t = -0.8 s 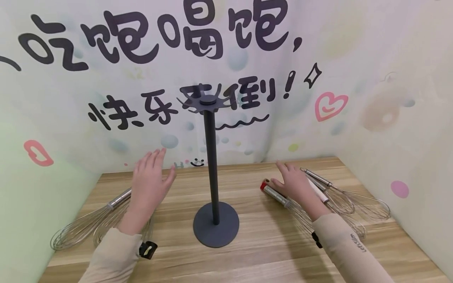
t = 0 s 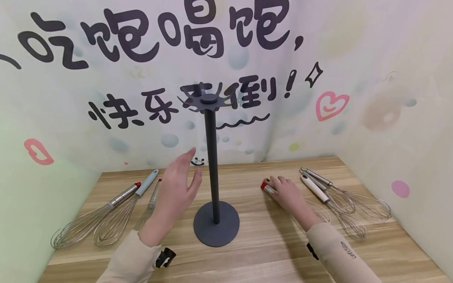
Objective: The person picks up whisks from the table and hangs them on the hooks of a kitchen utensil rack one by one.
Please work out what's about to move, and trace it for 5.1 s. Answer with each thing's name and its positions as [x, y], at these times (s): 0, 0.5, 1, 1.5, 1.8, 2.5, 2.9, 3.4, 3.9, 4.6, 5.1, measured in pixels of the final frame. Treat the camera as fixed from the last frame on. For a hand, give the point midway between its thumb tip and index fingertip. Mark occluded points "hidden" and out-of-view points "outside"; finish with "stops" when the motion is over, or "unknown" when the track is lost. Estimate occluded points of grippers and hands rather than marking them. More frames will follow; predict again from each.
steel whisk with red cap: [292, 207] [292, 207] [292, 207] [292, 208] [291, 207] [288, 198] [286, 189] [285, 177] [281, 170] [277, 161] [271, 148]
left hand: [197, 160] [208, 163] [211, 165] [213, 166] [214, 166] [216, 165] [214, 163] [213, 157] stops
right hand: [271, 185] [272, 189] [273, 190] [273, 192] [277, 196] [271, 186] [266, 178] [271, 165] [269, 158] [269, 147] [263, 133]

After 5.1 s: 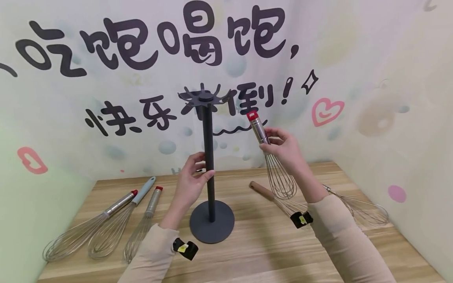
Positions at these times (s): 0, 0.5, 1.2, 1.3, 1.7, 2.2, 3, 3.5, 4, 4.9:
steel whisk with red cap: [270, 153] [264, 142] [256, 141] [256, 142] [253, 144] [251, 147] [246, 151] [248, 151] [240, 152] [230, 152]
right hand: [261, 138] [256, 126] [250, 124] [249, 125] [247, 128] [244, 131] [240, 133] [240, 133] [234, 134] [228, 136]

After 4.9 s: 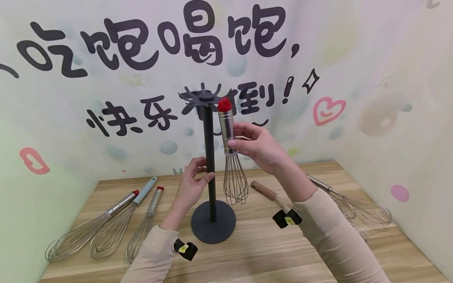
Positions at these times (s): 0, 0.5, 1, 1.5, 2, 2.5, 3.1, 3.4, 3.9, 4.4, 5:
steel whisk with red cap: [231, 152] [221, 150] stops
right hand: [228, 136] [234, 135] [247, 139] [254, 151] [260, 168] [264, 176] [270, 183] [271, 187] [268, 190] [269, 192] [273, 188]

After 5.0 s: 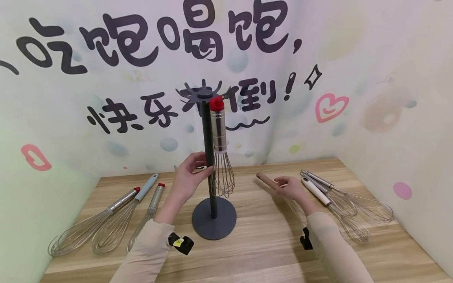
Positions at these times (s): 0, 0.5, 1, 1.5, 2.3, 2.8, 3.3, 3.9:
wooden-handled whisk: [286, 196] [287, 188] [283, 176] [276, 168] [271, 160] [270, 154] [268, 148] [266, 144]
right hand: [274, 186] [277, 175] [274, 164] [267, 156] [262, 147] [260, 141] [260, 134] [259, 130]

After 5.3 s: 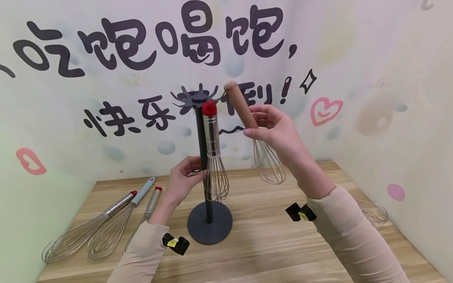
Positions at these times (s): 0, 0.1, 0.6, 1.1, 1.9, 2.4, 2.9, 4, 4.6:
wooden-handled whisk: [256, 134] [255, 133] [251, 134] [246, 134] [238, 137] [235, 138] stops
left hand: [206, 165] [206, 166] [206, 165] [206, 165] [206, 165] [207, 165] [200, 148] [186, 107] [182, 104]
right hand: [246, 121] [245, 121] [241, 122] [238, 122] [232, 126] [231, 129] [232, 131] stops

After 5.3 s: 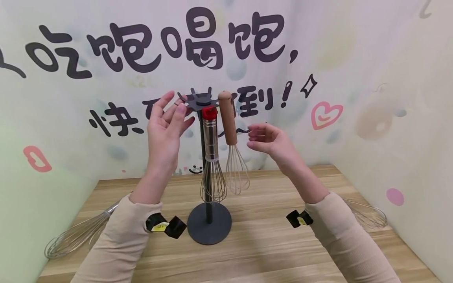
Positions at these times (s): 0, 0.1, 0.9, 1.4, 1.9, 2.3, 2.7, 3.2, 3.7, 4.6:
left hand: [178, 100] [178, 99] [182, 101] [187, 106] [189, 107] [188, 109] [187, 109] [188, 109] [188, 110] [180, 105]
right hand: [247, 137] [249, 138] [281, 155] [295, 171] [305, 184] [312, 192] [313, 195] [311, 197] [310, 198] [306, 191]

